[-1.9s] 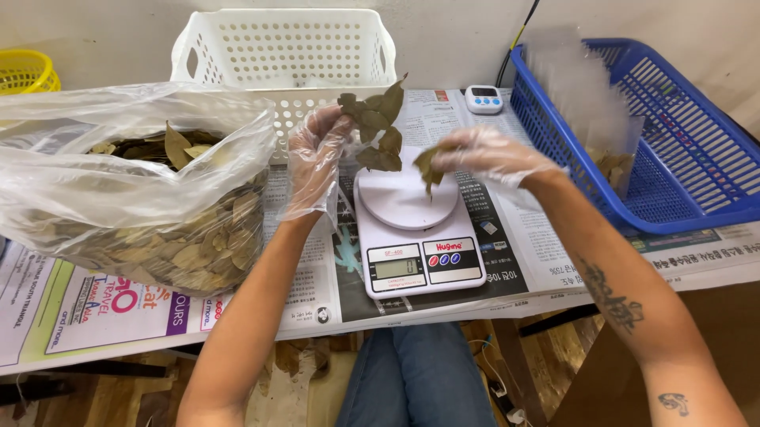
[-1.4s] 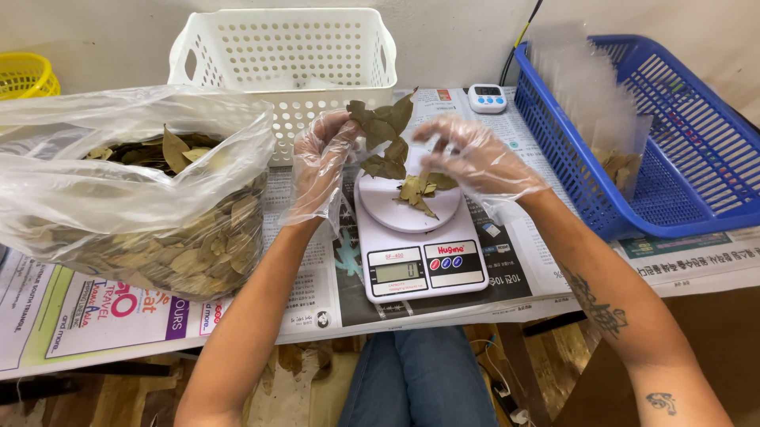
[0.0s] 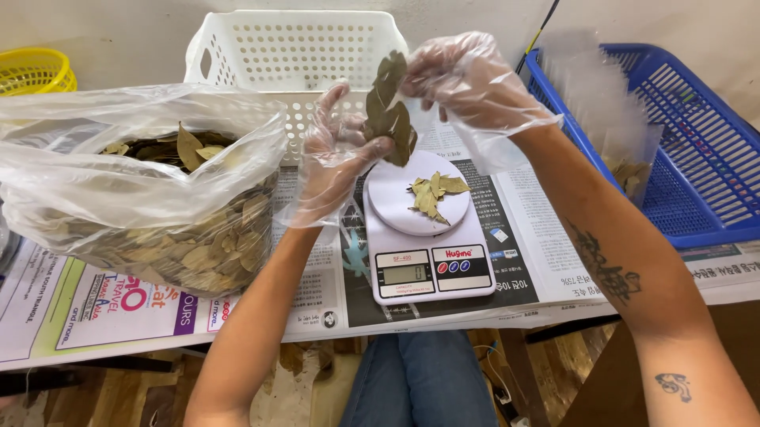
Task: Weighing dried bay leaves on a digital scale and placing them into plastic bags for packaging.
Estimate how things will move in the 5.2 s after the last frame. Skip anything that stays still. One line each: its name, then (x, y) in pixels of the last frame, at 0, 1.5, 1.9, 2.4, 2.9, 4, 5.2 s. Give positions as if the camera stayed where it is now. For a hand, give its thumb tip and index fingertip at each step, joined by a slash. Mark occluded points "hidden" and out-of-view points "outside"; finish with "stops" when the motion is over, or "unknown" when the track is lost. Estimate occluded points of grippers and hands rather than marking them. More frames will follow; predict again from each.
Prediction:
small clear bag of bay leaves: (389, 113) (390, 136) (394, 124) (394, 134) (385, 144) (393, 150) (398, 153)
left hand: (391, 146)/(348, 87) (403, 160)/(382, 113) (402, 161)/(394, 129) (399, 161)/(382, 121) (409, 163)/(388, 124) (404, 177)/(390, 115) (407, 172)/(398, 128)
right hand: (408, 91)/(403, 88) (427, 127)/(407, 120) (412, 112)/(408, 118) (417, 137)/(401, 116) (423, 112)/(411, 113) (411, 143)/(395, 143) (421, 163)/(426, 159)

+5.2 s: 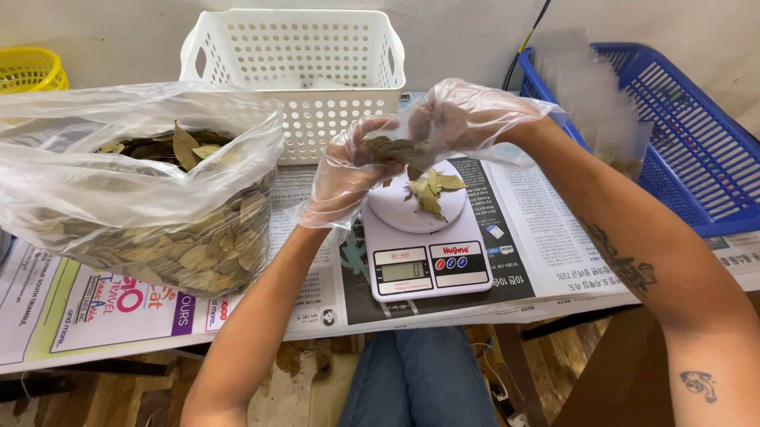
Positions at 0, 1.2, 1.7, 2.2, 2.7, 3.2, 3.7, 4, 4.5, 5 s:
small clear bag of bay leaves: (395, 151) (398, 146) (389, 136) (404, 141) (587, 114) (681, 147) (632, 174) (625, 172) (622, 157) (611, 147)
left hand: (405, 169)/(395, 126) (394, 150)/(399, 132) (371, 135)/(370, 118) (394, 132)/(389, 112) (578, 115)/(563, 92) (672, 134)/(687, 99) (630, 144)/(638, 130) (609, 159)/(625, 103) (609, 146)/(634, 88) (649, 174)/(690, 117)
right hand: (418, 160)/(424, 156) (407, 113)/(417, 123) (442, 75)/(434, 74) (431, 155)/(450, 108) (619, 131)/(655, 108) (700, 170)/(700, 154) (627, 206)/(633, 171) (620, 212)/(628, 174) (603, 205)/(627, 159) (595, 203)/(624, 169)

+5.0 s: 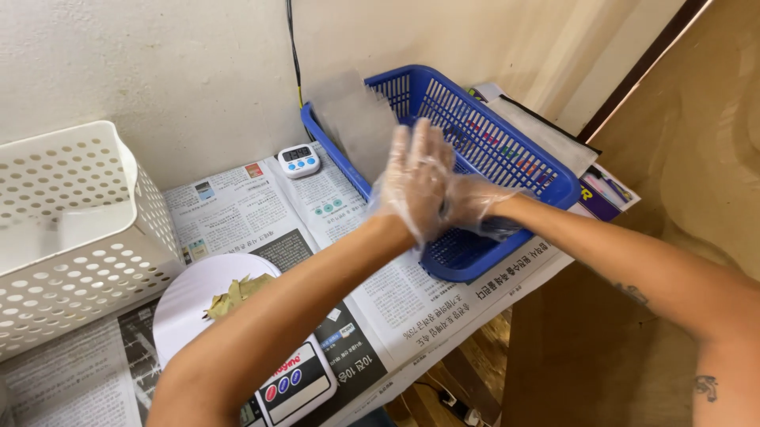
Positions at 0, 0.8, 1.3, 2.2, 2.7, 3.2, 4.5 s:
small clear bag of bay leaves: (410, 180) (397, 166) (386, 151) (393, 159) (388, 158) (379, 151) (409, 188)
left hand: (434, 212)/(445, 149) (463, 219)/(454, 203) (450, 223)/(442, 198) (449, 221)/(450, 187) (449, 209)/(449, 173) (450, 207)/(459, 161) (41, 201)/(38, 208)
right hand: (421, 232)/(438, 187) (407, 79)/(360, 112) (392, 75)/(358, 120) (329, 118)/(326, 78) (322, 107)/(324, 72) (331, 175)/(316, 93) (58, 221)/(55, 215)

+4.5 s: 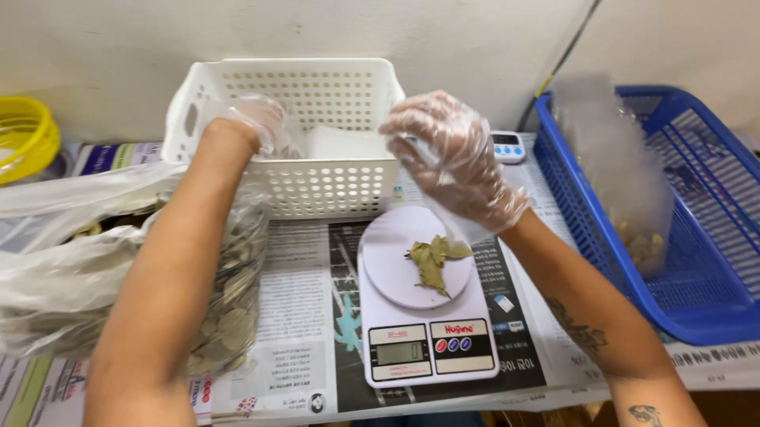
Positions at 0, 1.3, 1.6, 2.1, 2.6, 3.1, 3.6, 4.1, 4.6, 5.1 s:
small bunch of dried bay leaves: (433, 261) (433, 261) (433, 261) (433, 261) (433, 261) (433, 261) (433, 261) (433, 261) (433, 261) (411, 255)
small empty clear plastic bag: (285, 140) (348, 81) (391, 172) (388, 195) (403, 203) (378, 196) (375, 209) (392, 243) (371, 208) (371, 212)
right hand: (387, 140)/(385, 135) (360, 74)/(362, 68) (431, 175)/(436, 168) (424, 182)/(426, 182) (428, 201)/(440, 188) (434, 199)/(433, 202) (524, 190)/(397, 182) (476, 231)/(360, 232) (477, 221)/(461, 195) (411, 283)/(393, 256)

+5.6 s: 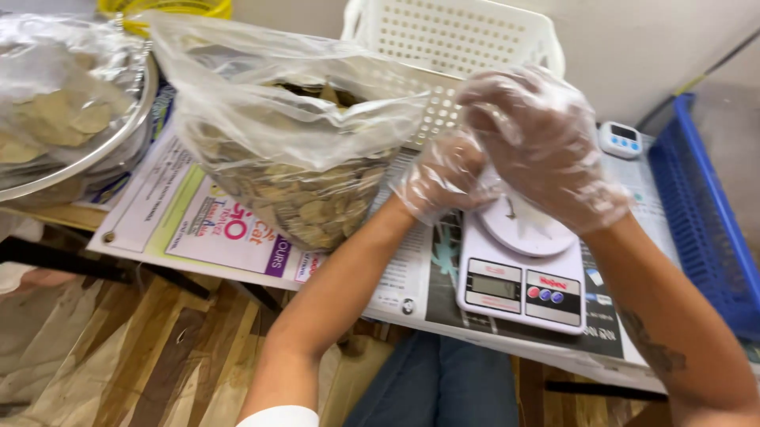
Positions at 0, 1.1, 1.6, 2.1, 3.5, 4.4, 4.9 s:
small empty clear plastic bag: hidden (528, 157) (543, 157) (491, 178) (530, 162) stops
large handful of dried bay leaves: hidden hidden (350, 123) (373, 75) (379, 118) (361, 111) (360, 97)
left hand: (499, 186)/(496, 140) (461, 154)/(459, 141) (468, 137)/(471, 139) (500, 205)/(504, 165) (490, 203)/(499, 157) (478, 190)/(485, 177) (477, 187)/(483, 159)
right hand: (467, 107)/(465, 100) (327, 171)/(304, 129) (353, 153)/(326, 134) (362, 103)/(353, 58) (367, 124)/(352, 113) (363, 121)/(346, 99) (362, 100)/(369, 92)

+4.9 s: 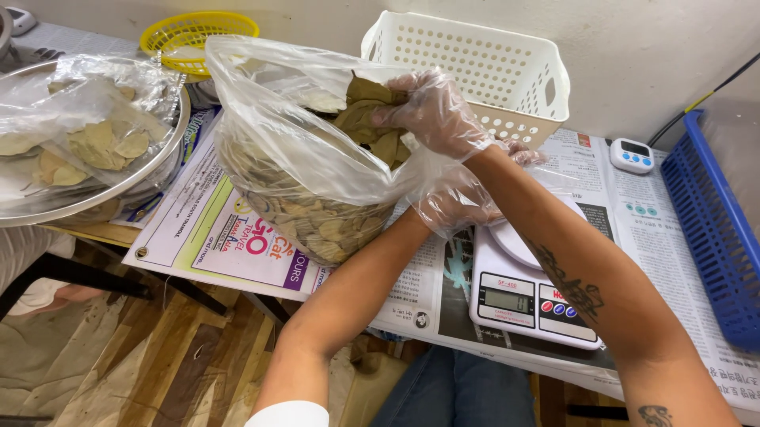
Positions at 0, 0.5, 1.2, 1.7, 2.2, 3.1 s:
small empty clear plastic bag: (540, 176) (511, 186) (518, 149) (522, 151) (527, 150) (540, 156)
large handful of dried bay leaves: (370, 113) (444, 58) (612, 200) (576, 225) (563, 223) (559, 215)
left hand: (485, 198)/(491, 170) (532, 208)/(516, 169) (516, 174)/(518, 126) (516, 169)/(518, 124) (517, 169)/(525, 118) (523, 185)/(544, 129)
right hand: (372, 115)/(379, 109) (468, 69)/(470, 54) (615, 197)/(629, 190) (595, 242)/(586, 205) (545, 236)/(564, 176) (591, 172)/(581, 163)

